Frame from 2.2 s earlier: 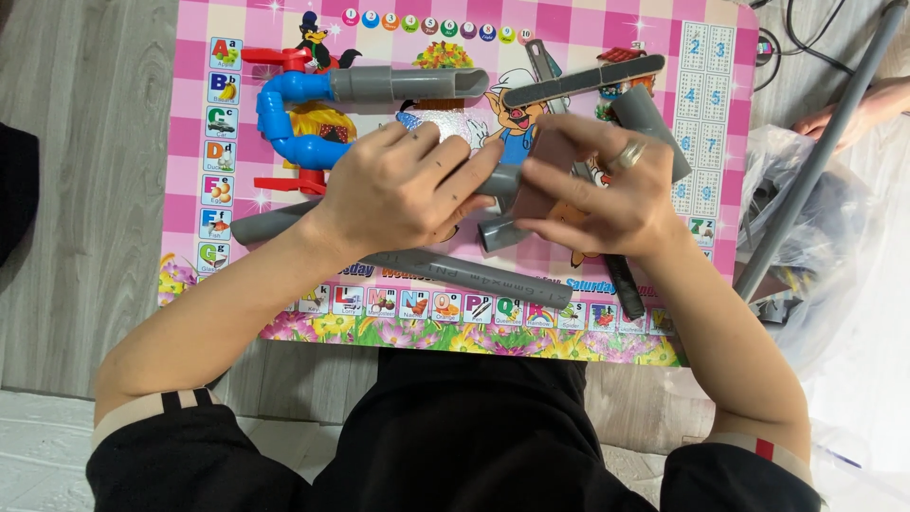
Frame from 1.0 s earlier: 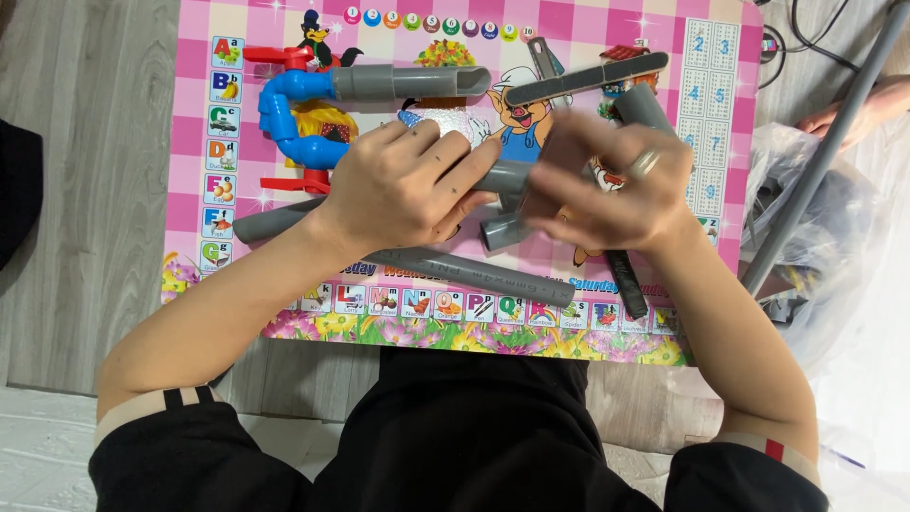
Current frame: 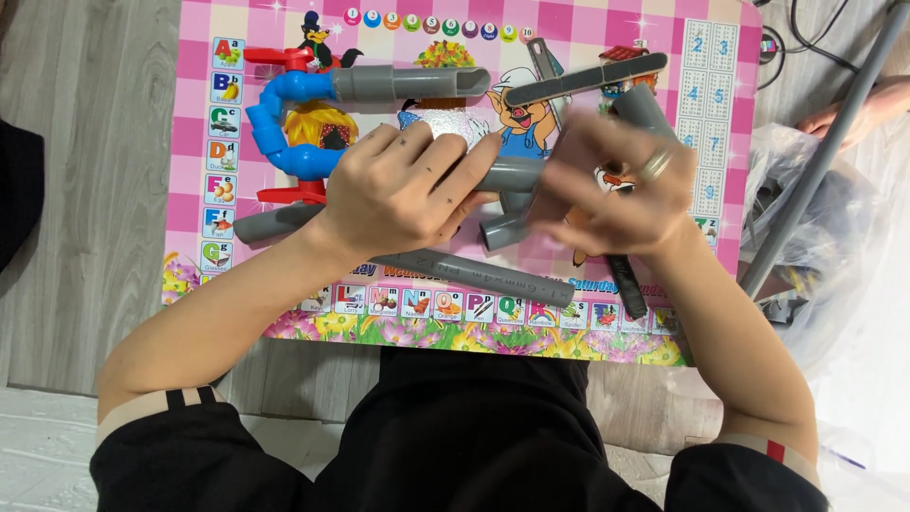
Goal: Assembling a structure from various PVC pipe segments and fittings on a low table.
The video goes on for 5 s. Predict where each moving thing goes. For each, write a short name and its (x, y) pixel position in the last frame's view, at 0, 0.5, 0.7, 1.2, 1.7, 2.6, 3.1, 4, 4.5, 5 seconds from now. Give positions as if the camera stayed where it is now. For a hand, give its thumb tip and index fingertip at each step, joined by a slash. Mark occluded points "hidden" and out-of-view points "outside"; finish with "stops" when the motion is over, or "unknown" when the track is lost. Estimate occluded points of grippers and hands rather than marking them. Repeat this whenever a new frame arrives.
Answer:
gray PVC pipe with blue and red tap: (500, 175) (502, 176) (499, 169) (497, 170) (496, 165) (504, 163) (505, 164) (500, 149) stops
folded brown sandpaper: (572, 162) (582, 150) (575, 146) (554, 165) (542, 182) (625, 135) (572, 181) (651, 117) (640, 117) (637, 120)
left hand: (489, 172)/(490, 128) (495, 172)/(492, 131) (489, 168)/(488, 128) (489, 171)/(490, 128) (486, 160)/(489, 121) (491, 159)/(498, 123) (494, 158)/(497, 130) (489, 150)/(494, 109) (474, 140)/(488, 102) (477, 136)/(493, 116)
right hand: (532, 217)/(546, 170) (535, 209)/(554, 156) (532, 196)/(553, 153) (520, 200)/(528, 171) (515, 198)/(516, 189) (580, 174)/(613, 114) (541, 170)/(544, 177) (599, 141)/(646, 89) (592, 153)/(631, 88) (587, 159)/(627, 91)

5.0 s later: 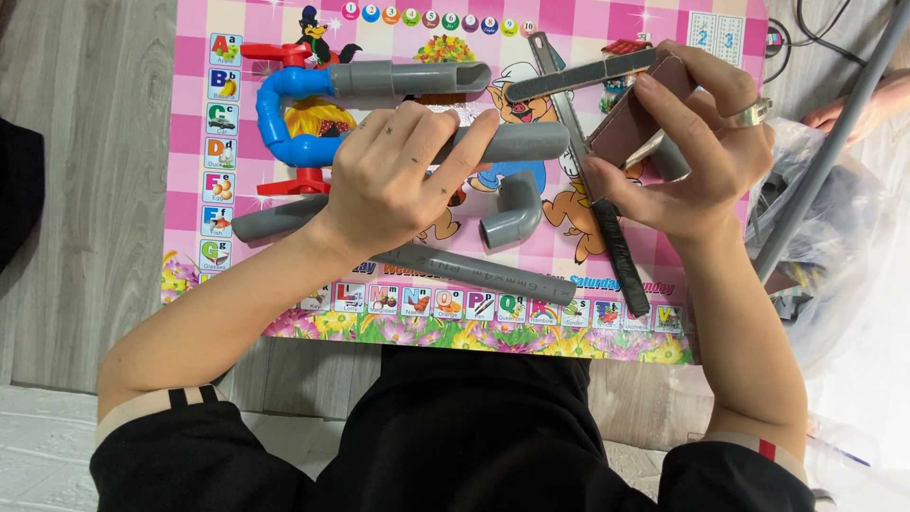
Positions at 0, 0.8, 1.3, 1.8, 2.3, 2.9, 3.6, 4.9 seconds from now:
folded brown sandpaper: (641, 114) (580, 164) (578, 160) (588, 146) (573, 151) (570, 146) (522, 176) (529, 176)
left hand: (477, 131)/(493, 110) (457, 137)/(496, 113) (478, 143)/(497, 115) (478, 153)/(495, 122) (473, 153)/(494, 119) (471, 151)/(490, 122) (467, 152)/(488, 127) (462, 155)/(487, 131)
right hand: (590, 154)/(632, 83) (541, 173)/(563, 159) (542, 175)/(562, 153) (550, 165)/(571, 138) (532, 168)/(553, 146) (537, 162)/(555, 141) (508, 178)/(509, 173) (505, 183)/(513, 172)

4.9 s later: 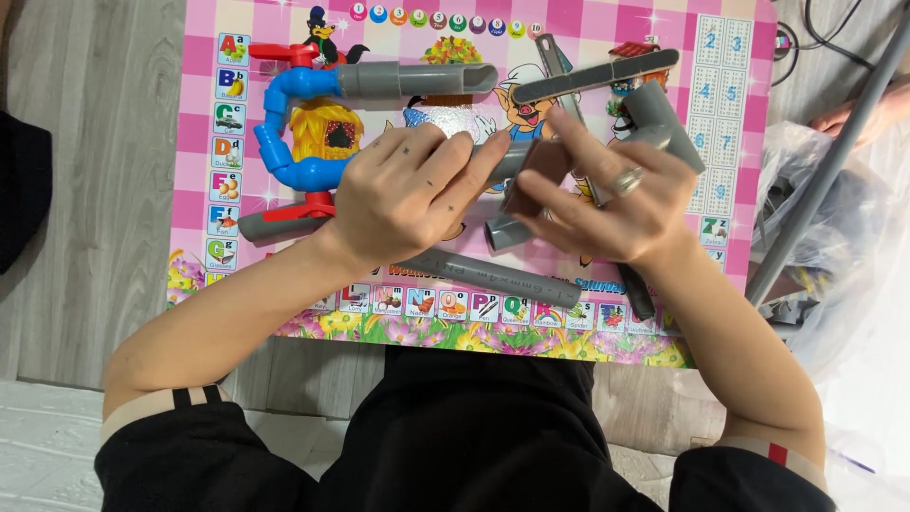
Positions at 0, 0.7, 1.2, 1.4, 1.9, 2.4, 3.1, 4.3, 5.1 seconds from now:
folded brown sandpaper: (539, 176) (636, 131) (608, 169) (582, 175) (583, 171) (593, 162) (575, 173) (581, 154) (551, 163)
left hand: (471, 154)/(498, 131) (468, 146)/(499, 125) (484, 154)/(499, 129) (471, 156)/(501, 125) (483, 151)/(502, 127) (491, 157)/(499, 129) (490, 158)/(506, 133) (477, 147)/(499, 124) (482, 154)/(497, 117)
right hand: (514, 183)/(523, 172) (585, 161)/(626, 120) (559, 179)/(598, 161) (546, 176)/(561, 170) (552, 180)/(562, 167) (552, 182)/(573, 158) (554, 173)/(552, 173) (549, 168)/(565, 151) (538, 159)/(529, 161)

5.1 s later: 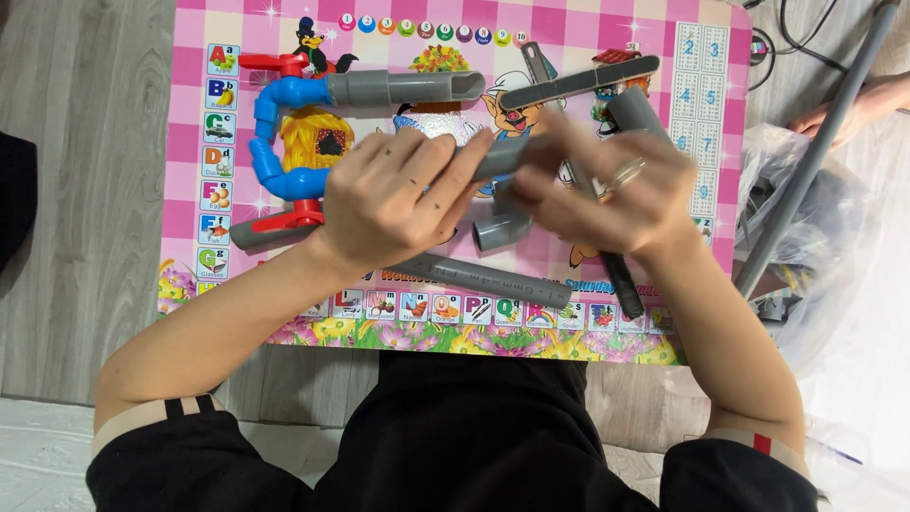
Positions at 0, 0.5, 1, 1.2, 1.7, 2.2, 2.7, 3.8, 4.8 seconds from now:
folded brown sandpaper: (539, 168) (612, 141) (553, 173) (574, 151) (573, 151) (573, 151) (556, 168) (528, 182) (525, 185)
left hand: (472, 160)/(486, 125) (475, 154)/(485, 127) (471, 153)/(486, 126) (474, 151)/(485, 122) (478, 160)/(478, 119) (482, 165)/(482, 124) stops
right hand: (526, 165)/(518, 166) (569, 150)/(610, 118) (534, 178)/(547, 170) (542, 171)/(564, 143) (543, 162)/(563, 143) (546, 161)/(564, 141) (547, 150)/(543, 159) (515, 183)/(516, 176) (515, 193)/(516, 182)

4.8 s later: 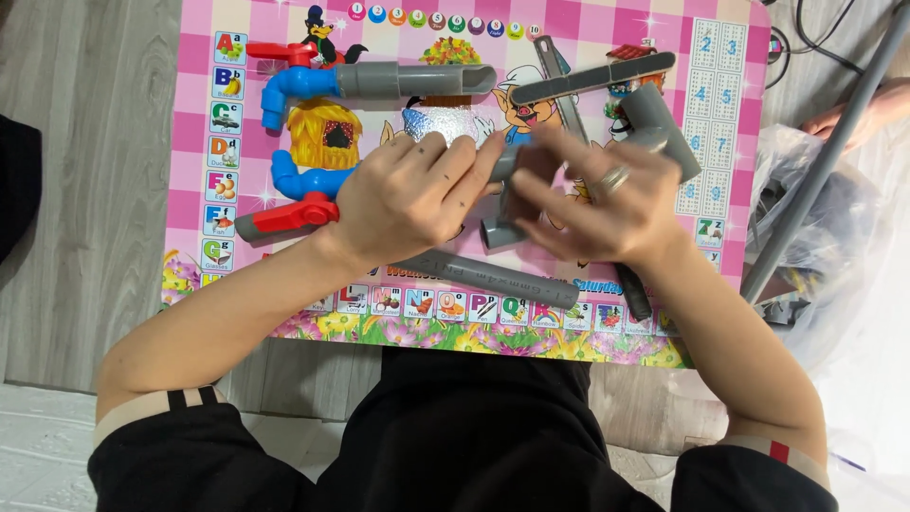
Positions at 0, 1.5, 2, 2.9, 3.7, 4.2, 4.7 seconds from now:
folded brown sandpaper: (532, 179) (627, 122) (609, 144) (578, 161) (642, 103) (616, 117) (600, 119)
right hand: (522, 188)/(523, 176) (587, 141)/(619, 107) (570, 159)/(604, 129) (550, 168)/(558, 151) (634, 111)/(616, 112) (598, 151)/(606, 137) (596, 145)/(604, 128)

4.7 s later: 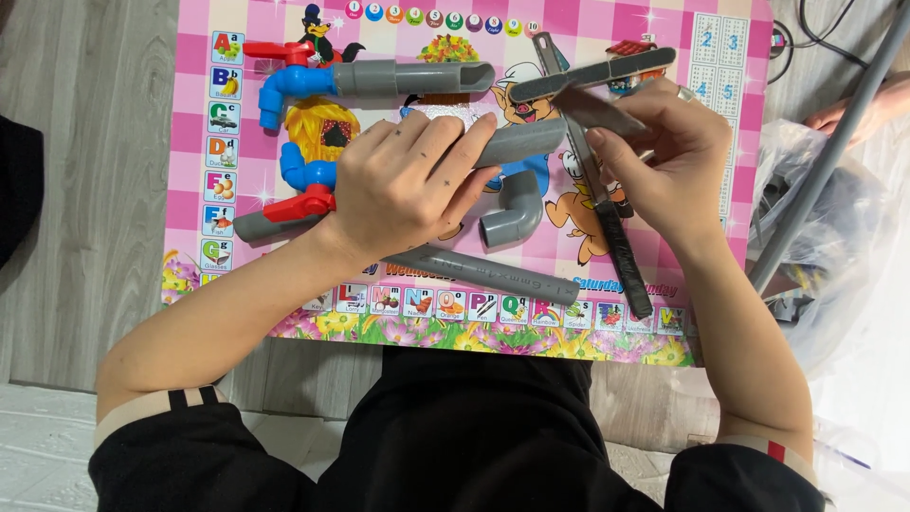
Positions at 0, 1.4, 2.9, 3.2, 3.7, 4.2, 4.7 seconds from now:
gray PVC pipe with blue and red tap: (502, 145) (504, 155) stops
folded brown sandpaper: (600, 112) (589, 148) (592, 148) (586, 160) (582, 159) (581, 158) (687, 104)
left hand: (488, 149)/(490, 113) (484, 157)/(489, 126) (493, 169)/(494, 131) stops
right hand: (596, 140)/(604, 122) (588, 153)/(612, 130) (554, 187)/(566, 143) (550, 198)/(563, 160) (541, 192)/(552, 157) (541, 191)/(552, 155) (650, 124)/(687, 73)

